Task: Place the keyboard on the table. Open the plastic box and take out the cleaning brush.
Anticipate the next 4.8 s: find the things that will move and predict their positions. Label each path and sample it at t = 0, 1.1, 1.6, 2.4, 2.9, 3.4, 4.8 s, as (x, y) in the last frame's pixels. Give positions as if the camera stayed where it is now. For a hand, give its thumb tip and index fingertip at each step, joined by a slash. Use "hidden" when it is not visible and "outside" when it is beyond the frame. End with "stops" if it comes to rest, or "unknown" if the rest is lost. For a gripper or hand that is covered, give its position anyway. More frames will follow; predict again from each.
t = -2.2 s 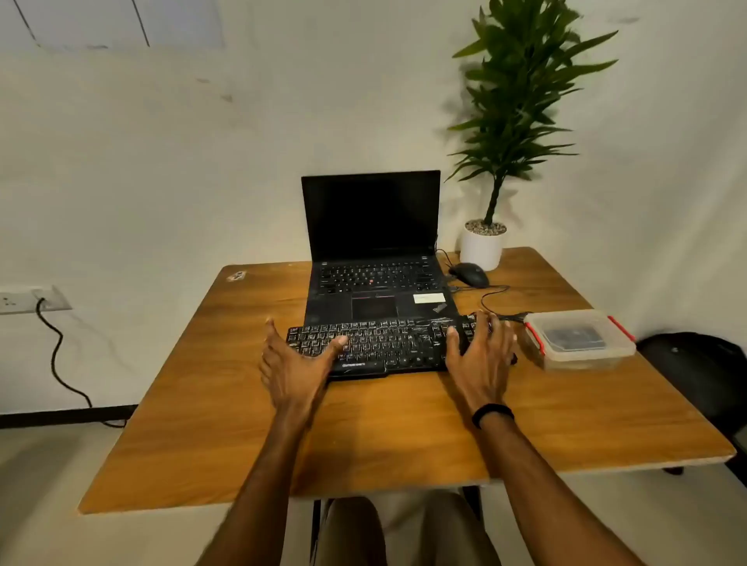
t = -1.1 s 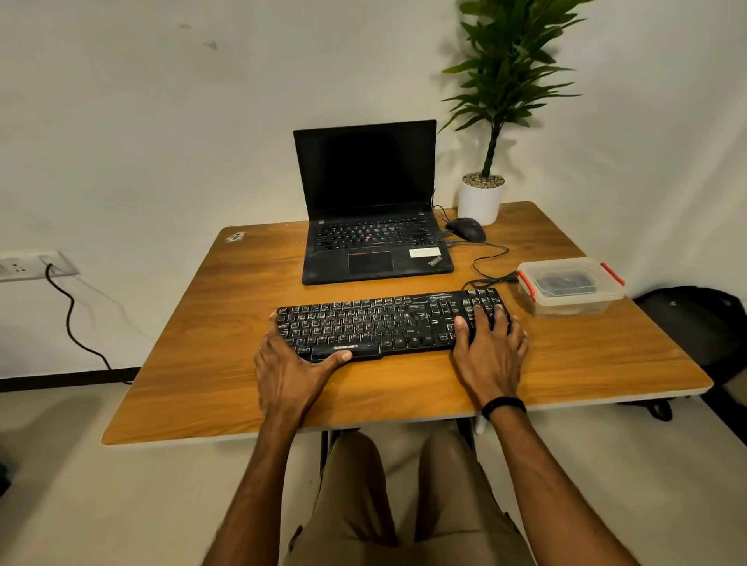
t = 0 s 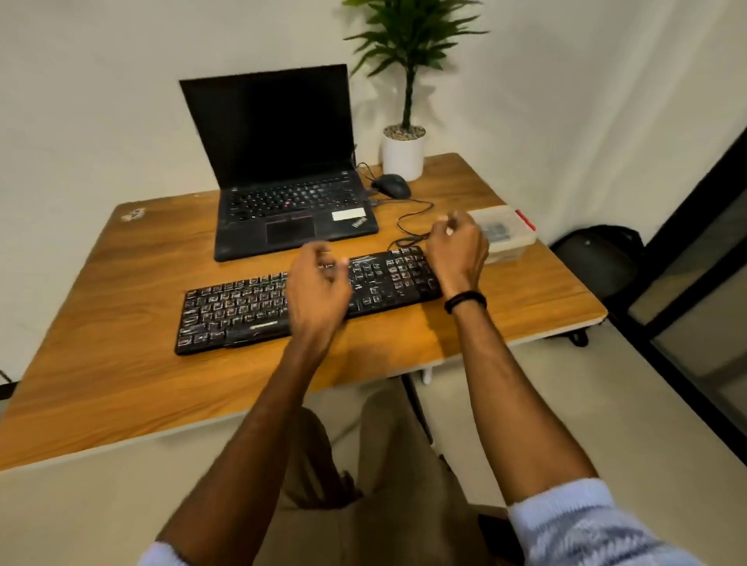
clear plastic lid: (495, 229) (478, 232) (480, 226) (499, 290) stops
black cleaning brush: (493, 232) (493, 232) (493, 232) (493, 232) (473, 236) (472, 221) (280, 265)
left hand: (344, 259)/(327, 245) (438, 240)/(442, 245) (440, 237)/(446, 230) (459, 267)/(457, 269) (447, 250)/(448, 240) (448, 252)/(447, 237) (264, 267)/(272, 251)
right hand: (443, 219)/(444, 219) (533, 216)/(529, 226) (525, 213)/(522, 219) (535, 251)/(533, 262) (474, 249)/(469, 219) (471, 239)/(477, 220) (278, 263)/(279, 260)

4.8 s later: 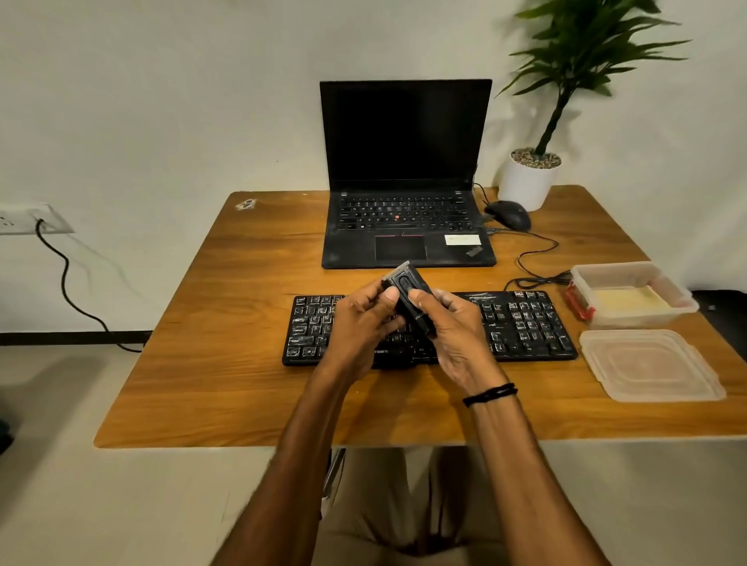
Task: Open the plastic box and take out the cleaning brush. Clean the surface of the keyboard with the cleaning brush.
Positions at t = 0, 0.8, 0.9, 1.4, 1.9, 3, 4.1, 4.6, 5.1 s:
black cleaning brush: (414, 296) (415, 296) (413, 295) (401, 285) (377, 273) (297, 273) (316, 273) (323, 273) (310, 268)
left hand: (394, 294)/(404, 278) (396, 294)/(405, 278) (395, 295)/(403, 279) (394, 297)/(392, 286) (342, 288)/(311, 269) (327, 363)/(271, 277) stops
right hand: (412, 293)/(408, 288) (411, 289)/(407, 287) (411, 290)/(407, 289) (400, 284)/(397, 284) (367, 275)/(384, 265) (300, 294)/(310, 276) (321, 293)/(332, 272) (327, 290)/(338, 268) (312, 287)/(325, 269)

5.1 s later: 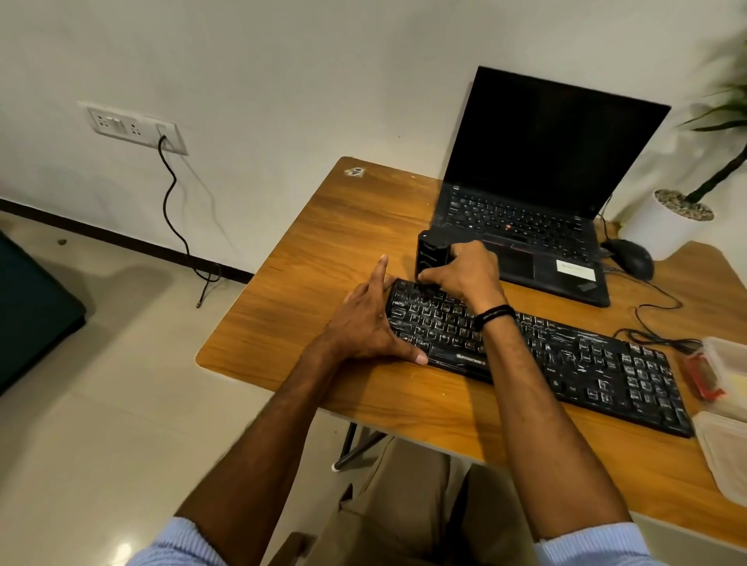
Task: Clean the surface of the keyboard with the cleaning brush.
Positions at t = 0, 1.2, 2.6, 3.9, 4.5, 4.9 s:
black cleaning brush: (433, 258) (409, 261) (472, 277) (434, 266) (455, 272) (451, 275)
right hand: (422, 276)/(437, 261) (398, 277)/(413, 265) (462, 293)/(477, 276) (421, 282)/(437, 271) (442, 282)/(459, 271) (442, 289)/(457, 274)

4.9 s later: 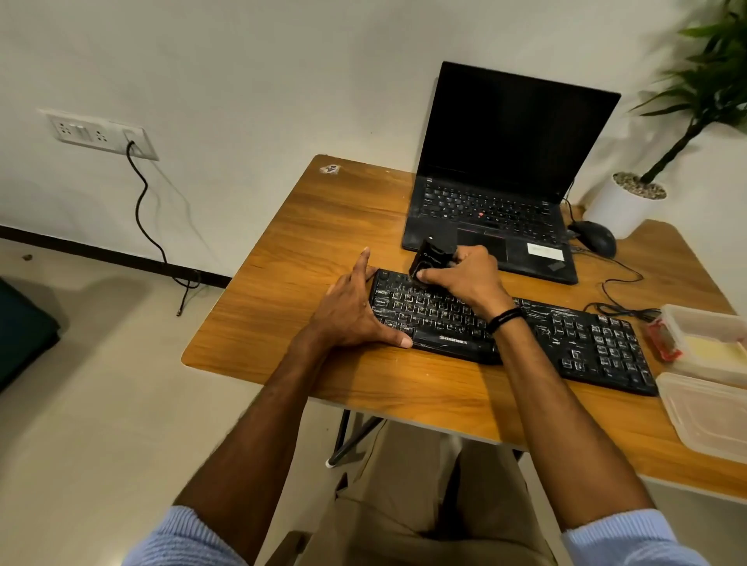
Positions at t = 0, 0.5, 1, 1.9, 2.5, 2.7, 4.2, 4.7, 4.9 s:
black cleaning brush: (428, 261) (429, 259) (412, 255) (409, 246) (406, 245) (393, 251) (395, 253) (420, 254) (432, 257)
right hand: (421, 274)/(434, 260) (422, 274)/(433, 259) (404, 268)/(415, 255) (392, 272)/(410, 256) (392, 266)/(406, 252) (381, 270)/(396, 257) (392, 269)/(406, 257) (407, 268)/(423, 258) (419, 269)/(436, 258)

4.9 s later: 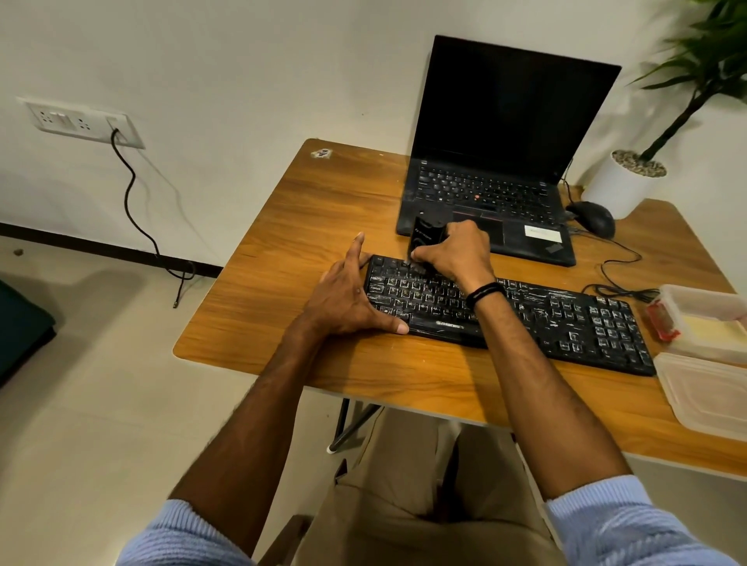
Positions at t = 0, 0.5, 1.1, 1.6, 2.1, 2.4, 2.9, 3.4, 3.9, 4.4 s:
black cleaning brush: (426, 242) (436, 246) (452, 244) (391, 235) (378, 245) (383, 244) (385, 256) (376, 258) (378, 257) (379, 247)
right hand: (414, 254)/(431, 243) (425, 260)/(441, 247) (431, 255)/(448, 236) (380, 253)/(390, 237) (372, 266)/(379, 250) (374, 267)/(383, 250) (377, 279)/(383, 261) (371, 279)/(378, 262) (373, 280)/(379, 264) (369, 267)/(375, 251)

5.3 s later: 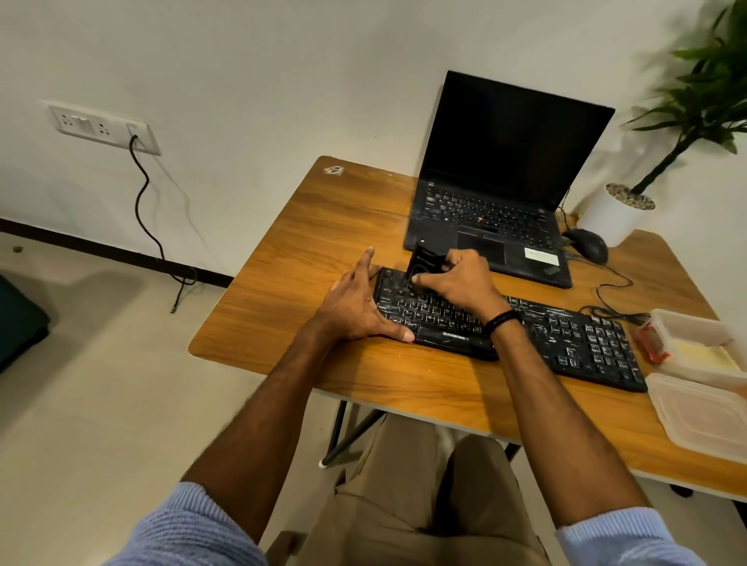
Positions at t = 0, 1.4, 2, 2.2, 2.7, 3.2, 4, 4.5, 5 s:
black cleaning brush: (424, 265) (407, 255) (391, 275) (419, 260) (374, 264) (391, 285) (383, 282) (400, 274) (400, 281)
left hand: (413, 337)/(370, 246) (416, 335)/(371, 246) (415, 336)/(373, 248) (400, 344)/(372, 250) (396, 344)/(383, 260) (397, 346)/(374, 250) (395, 344)/(375, 254) (400, 345)/(379, 256) (401, 344)/(375, 252)
right hand: (413, 282)/(422, 268) (393, 276)/(402, 262) (382, 298)/(388, 282) (407, 270)/(418, 256) (374, 282)/(380, 270) (385, 305)/(389, 288) (382, 306)/(386, 292) (394, 295)/(400, 282) (390, 308)/(395, 290)

